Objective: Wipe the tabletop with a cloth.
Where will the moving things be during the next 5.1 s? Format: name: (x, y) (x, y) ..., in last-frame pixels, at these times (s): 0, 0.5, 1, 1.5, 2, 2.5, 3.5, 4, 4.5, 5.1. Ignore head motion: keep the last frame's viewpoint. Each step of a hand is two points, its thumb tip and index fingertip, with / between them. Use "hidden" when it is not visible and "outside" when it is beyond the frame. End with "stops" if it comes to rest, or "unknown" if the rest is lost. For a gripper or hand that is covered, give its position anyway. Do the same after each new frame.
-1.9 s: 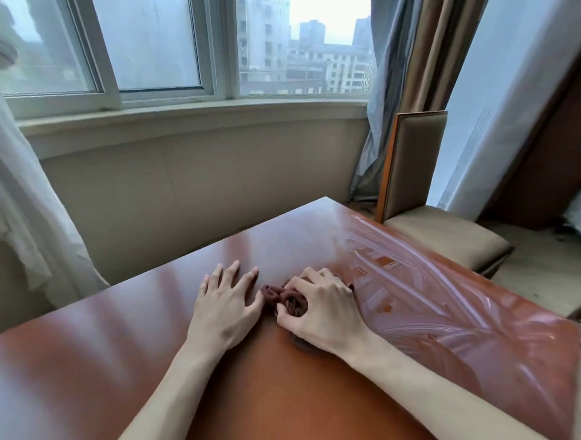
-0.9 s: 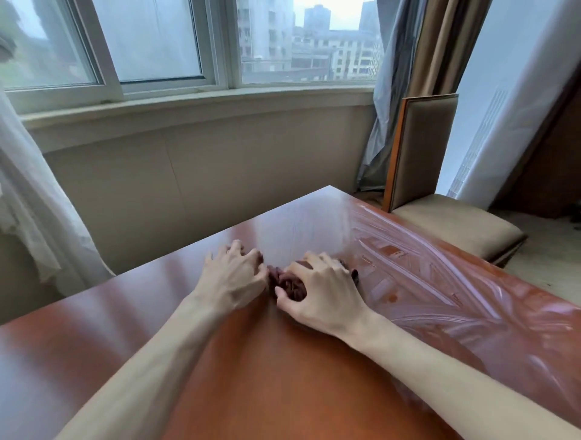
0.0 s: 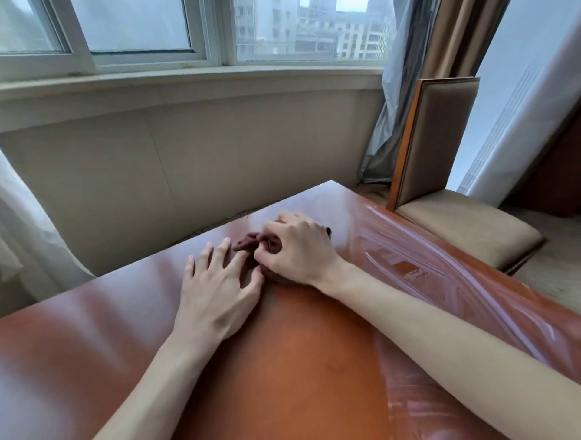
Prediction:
dark brown cloth: (275, 248) (305, 227) (309, 234) (320, 261) (320, 186) (322, 376) (314, 380) (324, 187) (301, 372) (260, 203)
left hand: (258, 269)/(250, 246) (257, 268)/(250, 241) (258, 271)/(250, 244) (257, 269)/(251, 245) (257, 266)/(250, 239) (257, 271)/(251, 247) (256, 271)/(252, 246) (256, 268)/(253, 240) (259, 277)/(253, 248) (215, 312)/(222, 266)
right hand: (260, 248)/(269, 245) (291, 226)/(299, 223) (294, 234)/(305, 234) (304, 258)/(313, 253) (308, 185)/(317, 186) (308, 380)/(307, 360) (298, 392)/(297, 369) (308, 183)/(317, 183) (282, 388)/(282, 363) (237, 199)/(248, 200)

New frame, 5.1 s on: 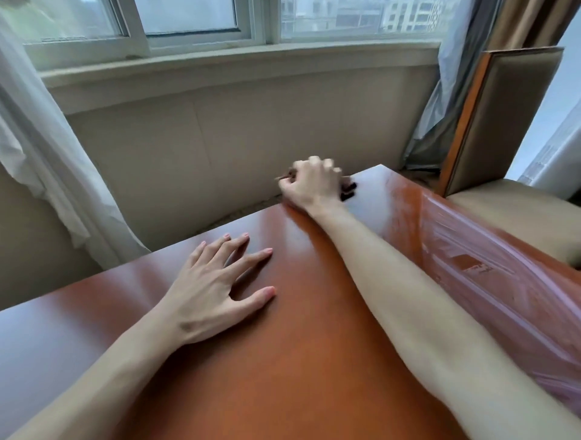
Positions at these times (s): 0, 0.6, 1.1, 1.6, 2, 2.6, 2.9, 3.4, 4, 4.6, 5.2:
dark brown cloth: (309, 186) (284, 220) (325, 182) (416, 200) (386, 240) (375, 166) (380, 227) (392, 230) (397, 245) (391, 185) (399, 344)
left hand: (270, 290)/(274, 247) (268, 291)/(274, 248) (268, 290)/(275, 250) (350, 268)/(343, 235) (350, 268)/(344, 235) (349, 266)/(344, 234) (351, 265)/(343, 238) (346, 266)/(341, 235) (348, 265)/(343, 236) (343, 263)/(343, 234) (348, 266)/(341, 238)
right hand: (286, 181)/(296, 182) (274, 220)/(281, 215) (309, 184)/(318, 184) (397, 197)/(402, 195) (371, 240)/(372, 233) (362, 162)/(368, 161) (366, 223)/(377, 223) (375, 225)/(380, 223) (376, 239)/(386, 240) (377, 180)/(384, 181) (375, 342)/(382, 333)

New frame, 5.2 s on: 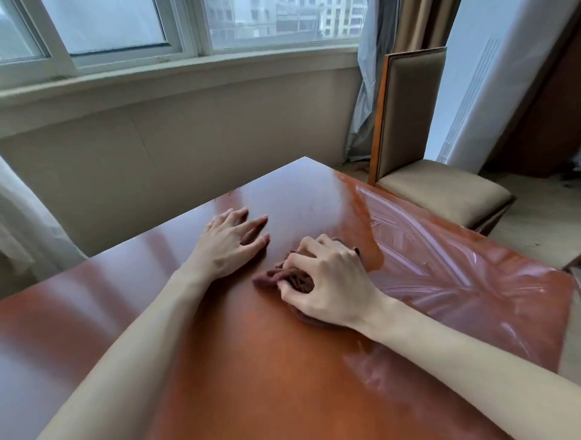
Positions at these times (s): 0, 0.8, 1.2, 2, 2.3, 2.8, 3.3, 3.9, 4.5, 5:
dark brown cloth: (302, 282) (302, 170) (306, 302) (299, 221) (258, 310) (235, 175) (200, 342) (200, 196) (227, 221) (236, 219)
left hand: (267, 236)/(266, 217) (265, 234)/(267, 214) (265, 237)/(266, 217) (265, 236)/(267, 217) (232, 243)/(224, 223) (202, 248)/(195, 226) (179, 261)/(168, 237) (160, 270)/(156, 246) stops
right hand: (282, 283)/(292, 278) (286, 163)/(296, 169) (283, 309)/(280, 288) (286, 217)/(294, 218) (242, 316)/(246, 306) (220, 173)/(229, 175) (182, 349)/(193, 336) (184, 196)/(196, 196) (209, 222)/(220, 219) (219, 220)/(231, 220)

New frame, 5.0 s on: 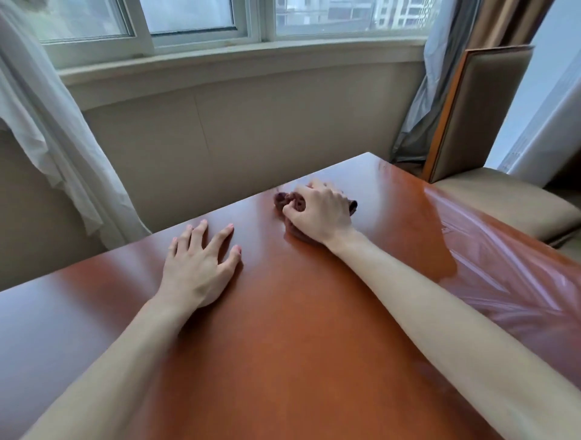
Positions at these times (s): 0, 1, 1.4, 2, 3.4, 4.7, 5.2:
dark brown cloth: (305, 208) (386, 174) (399, 343) (385, 176) (393, 337) (408, 292) (403, 396)
left hand: (236, 247)/(229, 227) (333, 239)/(325, 214) (332, 243)/(322, 218) (331, 240)/(324, 216) (334, 245)/(324, 218) (338, 418)/(340, 346) (336, 422)/(340, 349)
right hand: (290, 207)/(299, 208) (374, 171)/(381, 173) (384, 342)/(380, 329) (371, 173)/(378, 174) (376, 335)/(375, 324) (382, 284)/(393, 281) (378, 390)/(390, 380)

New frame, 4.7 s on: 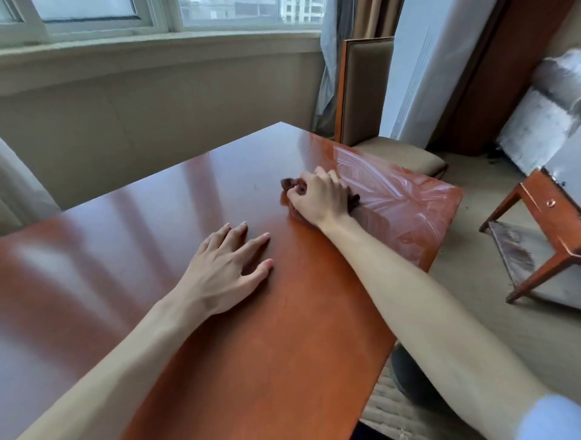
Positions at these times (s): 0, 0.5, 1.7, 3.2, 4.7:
dark brown cloth: (310, 195) (307, 242) (287, 337) (320, 186) (320, 134)
left hand: (270, 262)/(269, 232) (269, 264)/(269, 235) (232, 373)/(248, 290) (280, 188)/(276, 178) (279, 182)/(271, 169)
right hand: (292, 192)/(301, 192) (292, 240)/(300, 238) (260, 341)/(270, 332) (307, 184)/(314, 186) (313, 130)/(316, 132)

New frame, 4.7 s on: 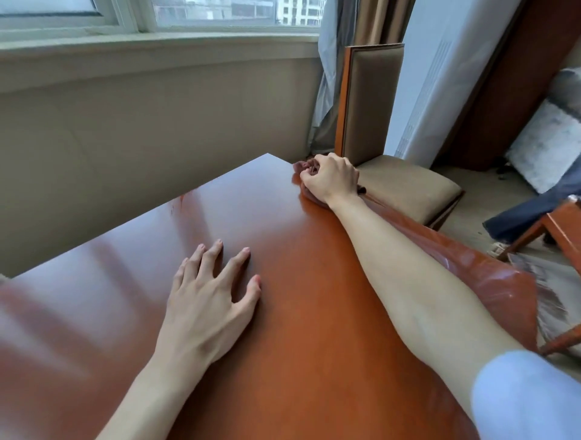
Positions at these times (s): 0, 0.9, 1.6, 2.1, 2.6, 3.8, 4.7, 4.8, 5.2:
dark brown cloth: (320, 177) (328, 189) (354, 371) (324, 179) (313, 312) (190, 265) (222, 301) (240, 324) (283, 166)
left hand: (255, 278)/(246, 246) (254, 281)/(246, 248) (254, 284)/(246, 253) (253, 281)/(247, 247) (246, 273)/(243, 250) (144, 258)/(139, 245) (155, 248)/(144, 258) (187, 240)/(178, 229) (198, 244)/(190, 218)
right hand: (309, 173)/(315, 174) (312, 185)/(320, 185) (333, 370)/(337, 349) (312, 173)/(320, 173) (294, 310)/(297, 297) (155, 271)/(176, 261) (200, 305)/(213, 295) (219, 330)/(227, 317) (273, 163)/(280, 164)

